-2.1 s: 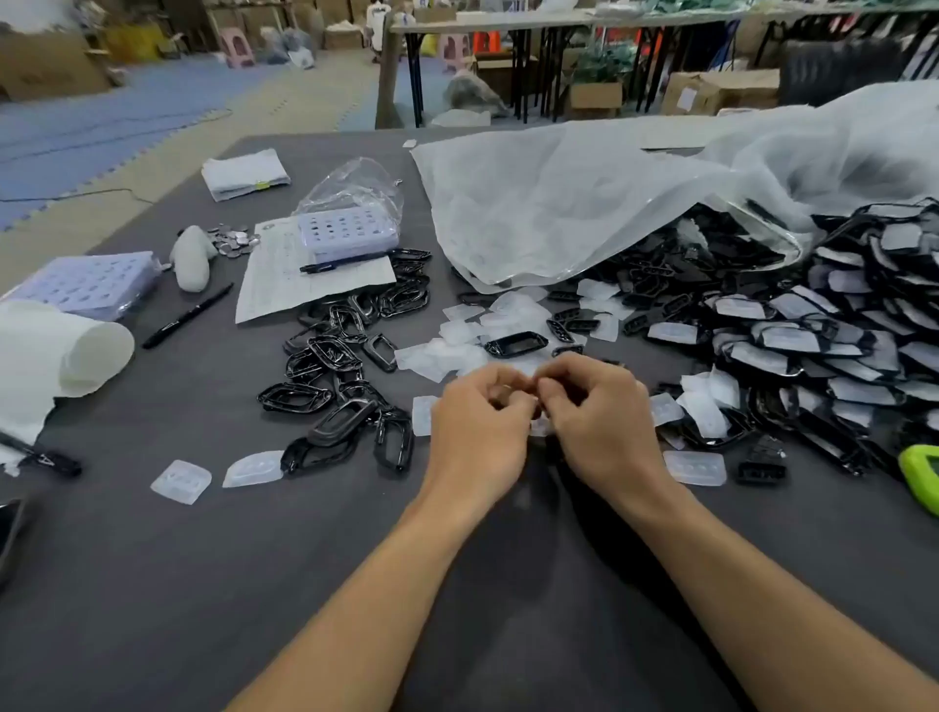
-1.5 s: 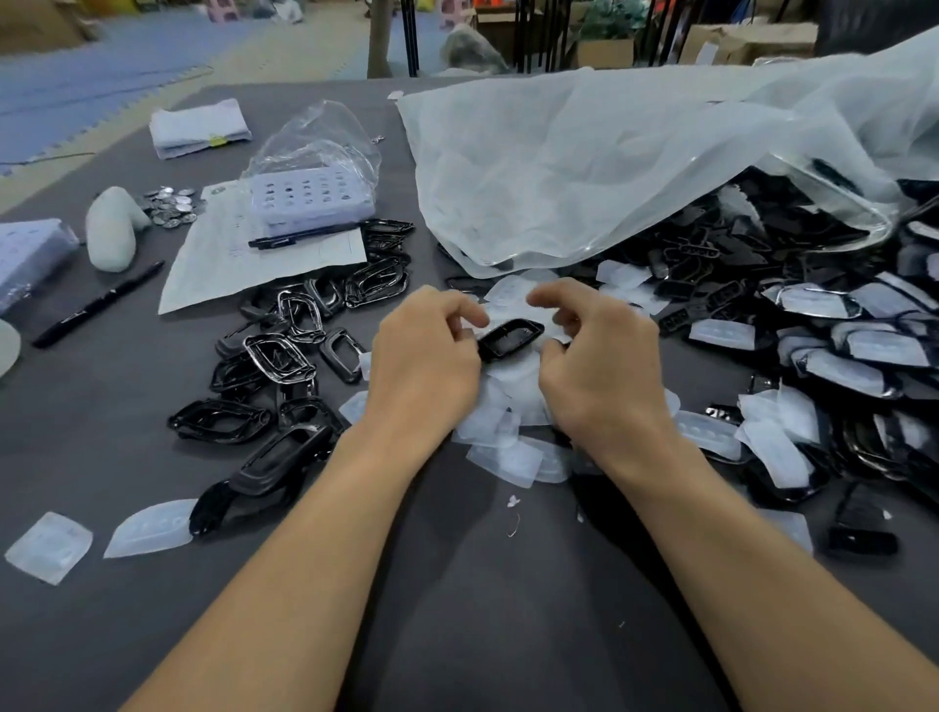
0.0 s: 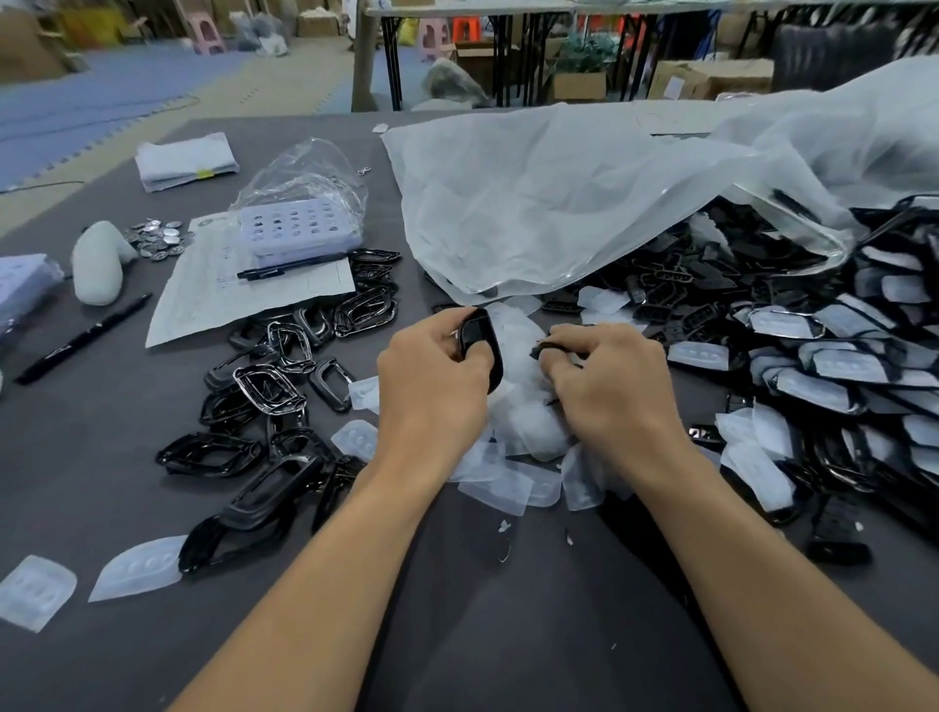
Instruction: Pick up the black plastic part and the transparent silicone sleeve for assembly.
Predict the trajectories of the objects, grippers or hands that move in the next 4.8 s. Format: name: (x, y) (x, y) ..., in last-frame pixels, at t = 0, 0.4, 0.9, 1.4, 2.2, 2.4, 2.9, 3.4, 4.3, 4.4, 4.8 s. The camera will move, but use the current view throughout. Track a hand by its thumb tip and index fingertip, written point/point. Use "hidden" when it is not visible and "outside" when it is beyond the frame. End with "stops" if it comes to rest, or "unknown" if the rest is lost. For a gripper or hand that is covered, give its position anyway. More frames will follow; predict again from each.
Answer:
small black button insert: (546, 349) (533, 329) (522, 351) (503, 349) (503, 332) (518, 326) (532, 337) (511, 352) (513, 342) hidden hidden
glossy black key fob frame: (268, 389) (268, 389) (268, 389) (301, 359) (364, 299) (452, 309) (509, 340) (510, 352) (511, 342) (515, 345) (485, 339)
left hand: (481, 343)/(513, 315) (479, 348)/(475, 310) (444, 363)/(447, 265) (322, 378)/(354, 370) (347, 291)/(369, 275) (406, 294)/(430, 279) (477, 344)/(482, 324) (483, 338)/(485, 321) (493, 358)/(496, 325) (494, 359)/(492, 328) (510, 343)/(509, 298)
right hand: (547, 345)/(531, 348) (526, 330)/(529, 328) (537, 317)/(541, 321) (512, 361)/(521, 353) (523, 348)/(521, 342) (541, 338)/(532, 328) (550, 331)/(535, 317) (532, 345)/(508, 306) (541, 343)/(523, 332) (532, 350)/(527, 334) (512, 346)/(496, 331)

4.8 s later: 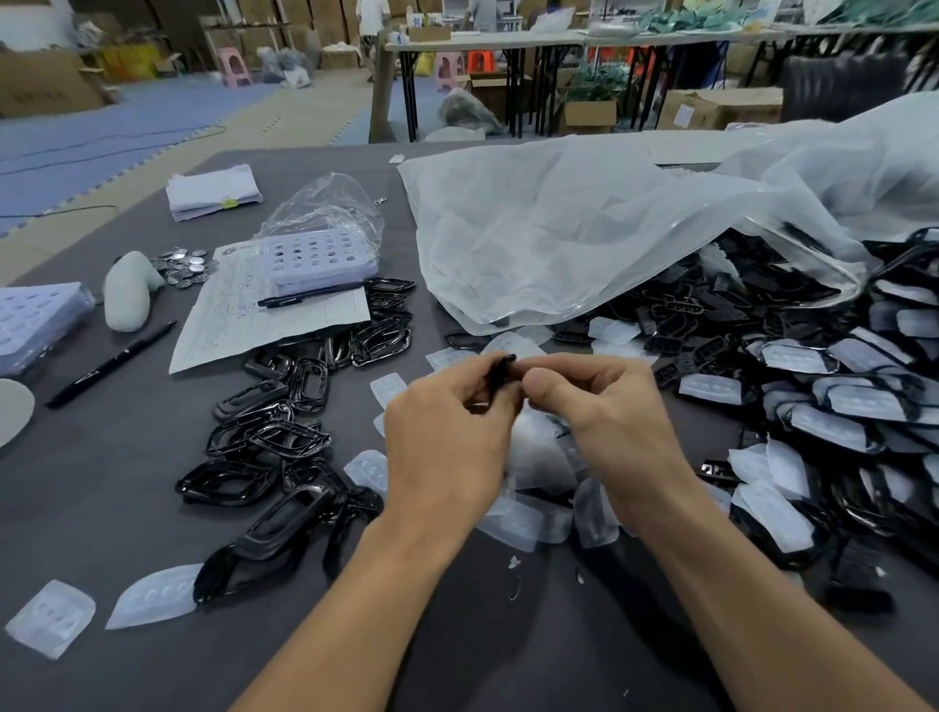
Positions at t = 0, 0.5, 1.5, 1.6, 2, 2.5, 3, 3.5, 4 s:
glossy black key fob frame: (499, 374) (447, 381) (492, 407) (493, 407) (492, 406) (495, 402) (491, 403) (495, 409) (498, 409)
translucent silicone sleeve: hidden hidden (537, 405) (540, 405) (560, 386) (552, 380) (549, 384) (543, 379) (577, 375)
left hand: (523, 377)/(522, 334) (445, 375)/(458, 359) (489, 397)/(508, 376) (490, 398)/(509, 377) (489, 399)/(510, 380) (491, 393)/(513, 374) (490, 392)/(511, 375) (495, 394)/(516, 380) (496, 398)/(515, 381)
right hand: (525, 379)/(509, 366) (538, 427)/(531, 423) (536, 406)/(532, 393) (536, 400)/(532, 391) (560, 358)/(553, 382) (543, 388)/(543, 381) (544, 376)/(552, 379) (536, 375)/(577, 398) (548, 394)/(574, 374)

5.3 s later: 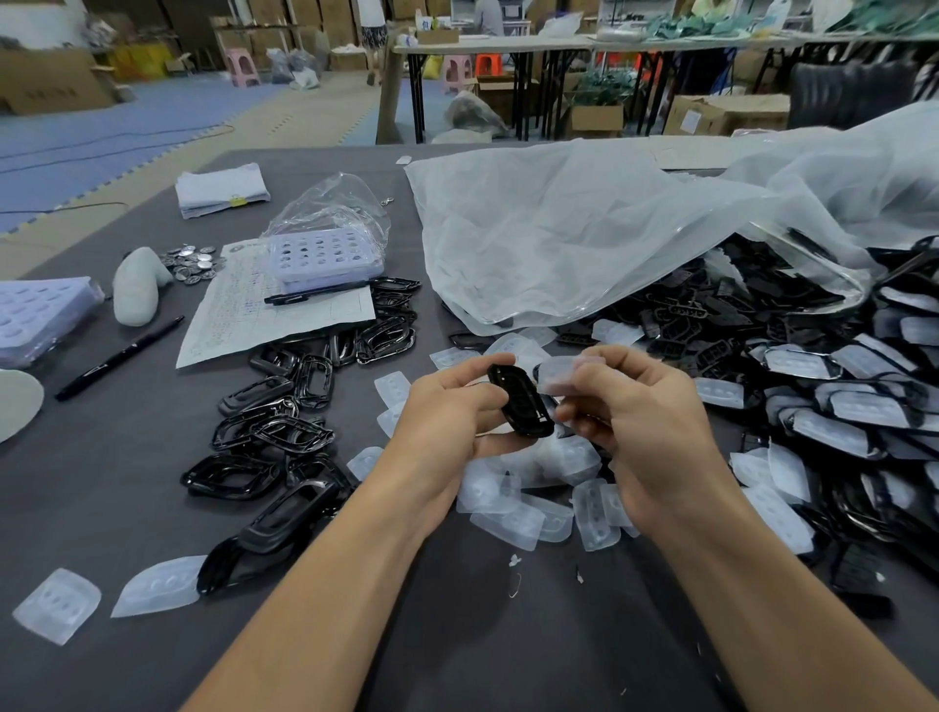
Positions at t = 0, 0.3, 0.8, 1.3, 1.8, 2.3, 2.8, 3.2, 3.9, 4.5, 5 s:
translucent silicone sleeve: (559, 374) (563, 363) (532, 382) (533, 384) (525, 385) (513, 390) (518, 392) (520, 394) (526, 402) (521, 398) (524, 408)
left hand: (500, 402)/(519, 368) (508, 403)/(523, 362) (520, 402)/(531, 359) (522, 400)/(534, 366) (517, 393)/(527, 370) (498, 377)/(514, 361) (506, 383)/(520, 368) (510, 382)/(518, 369) (513, 387)/(528, 376) (502, 397)/(526, 380) (517, 386)/(531, 380)
right hand: (561, 378)/(577, 373) (564, 368)/(581, 368) (541, 378)/(543, 384) (538, 388)/(544, 402) (526, 392)/(558, 423) (526, 396)/(525, 408) (534, 395)/(531, 403) (526, 392)/(532, 405) (532, 383)/(530, 400) (529, 384)/(529, 388) (524, 381)/(522, 393)

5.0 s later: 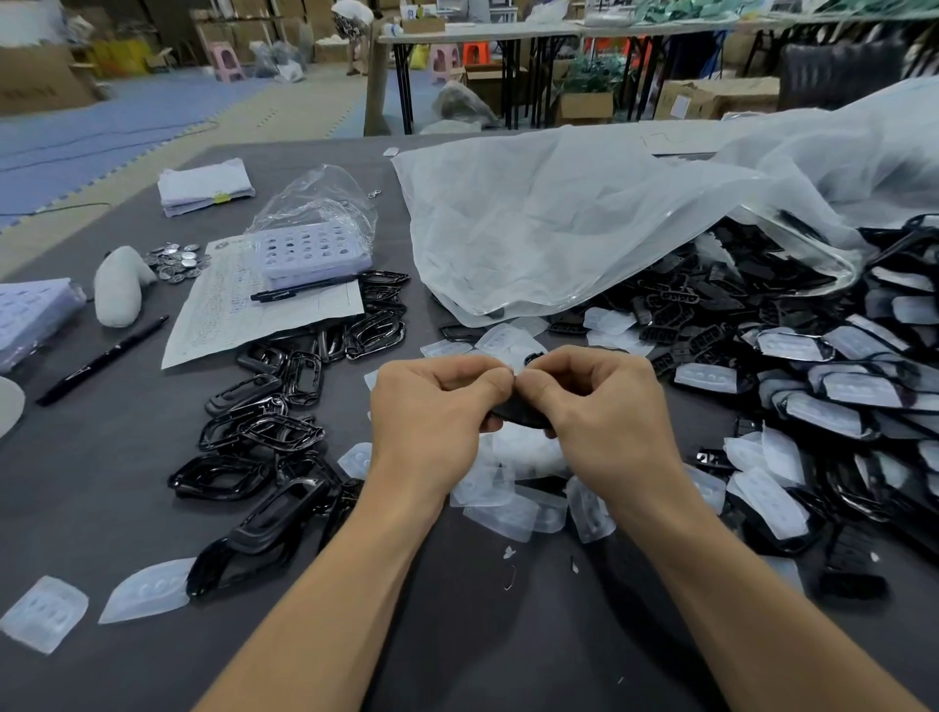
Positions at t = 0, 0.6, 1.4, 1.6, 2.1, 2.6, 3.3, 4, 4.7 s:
glossy black key fob frame: (518, 405) (512, 383) (519, 390) (522, 390) (522, 387) (520, 398) (525, 404) (816, 445) hidden
translucent silicone sleeve: (515, 399) (510, 380) (518, 388) (520, 389) (520, 386) (520, 395) (525, 401) (809, 442) hidden
left hand: (508, 377)/(522, 370) (487, 357)/(502, 358) (504, 393)/(530, 367) (499, 401)/(527, 377) (513, 395)/(530, 381) (504, 384)/(529, 379) (513, 381)/(531, 394) (754, 437)/(796, 447) (664, 368)/(696, 378)
right hand: (515, 372)/(513, 384) (533, 367)/(525, 363) (535, 373)/(525, 368) (539, 376)/(527, 371) (540, 371)/(530, 368) (537, 378)/(513, 380) (541, 390)/(522, 382) (796, 478)/(773, 417) (877, 441)/(853, 382)

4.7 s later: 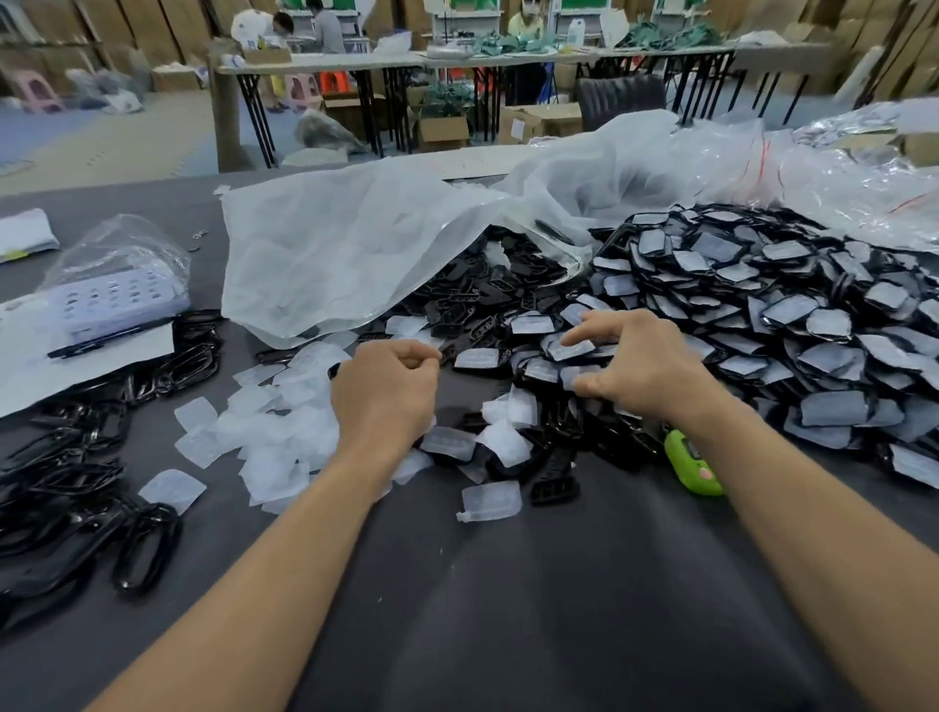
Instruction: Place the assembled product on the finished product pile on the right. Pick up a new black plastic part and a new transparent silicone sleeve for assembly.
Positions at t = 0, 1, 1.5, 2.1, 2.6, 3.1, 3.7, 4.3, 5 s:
black plastic shell: (337, 371) (302, 370) (278, 388) (260, 397) (284, 401) (268, 381) (286, 393) stops
translucent silicone sleeve: hidden hidden hidden (313, 367) (338, 372) (333, 377) (308, 386) (395, 364) hidden
glossy black key fob frame: (106, 427) (106, 427) (106, 427) (106, 427) (106, 427) (106, 427) hidden hidden (268, 393)
left hand: (426, 358)/(446, 362) (289, 410)/(307, 385) (269, 398)/(283, 396) (260, 372)/(270, 350) (304, 400)/(291, 340) (284, 371)/(278, 357) (111, 417)/(90, 398) (299, 438)/(322, 413) (284, 377)/(262, 365)
right hand: (574, 385)/(558, 346) (330, 381)/(320, 370) (333, 399)/(299, 390) (298, 377)/(297, 390) (336, 331)/(318, 350) (314, 355)/(325, 359) (307, 377)/(299, 380) (417, 369)/(394, 381) (334, 367)/(329, 368)

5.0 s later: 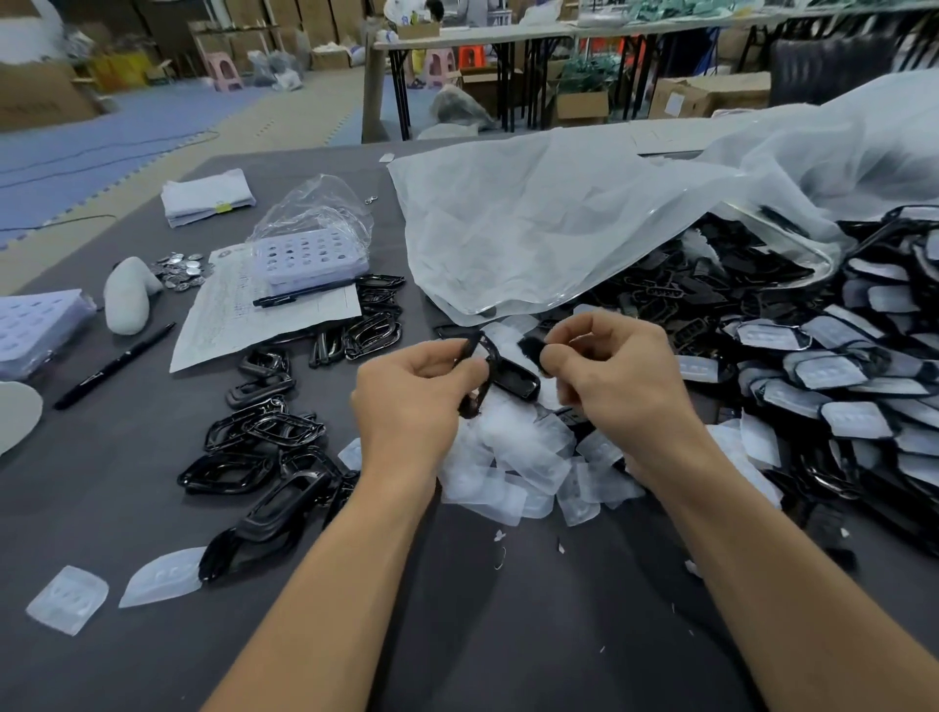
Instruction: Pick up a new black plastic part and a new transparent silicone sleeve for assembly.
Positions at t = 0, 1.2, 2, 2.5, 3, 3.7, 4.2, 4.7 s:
glossy black key fob frame: (472, 374) (475, 376) (513, 344) (507, 357) (516, 359) (513, 346) stops
small black button insert: (534, 349) (509, 377) (533, 351) (513, 362) (520, 362) (514, 352) stops
left hand: (488, 360)/(474, 344) (476, 380)/(504, 342) (492, 360)/(490, 310) (495, 384)/(504, 347) (501, 375)/(496, 344) (489, 365)/(479, 326) (502, 376)/(497, 334) (499, 373)/(496, 348)
right hand: (545, 357)/(545, 358) (519, 363)/(517, 356) (548, 344)/(547, 336) (525, 368)/(512, 356) (532, 359)/(532, 341) (535, 355)/(525, 354) (535, 355)/(530, 361) (546, 358)/(526, 354)

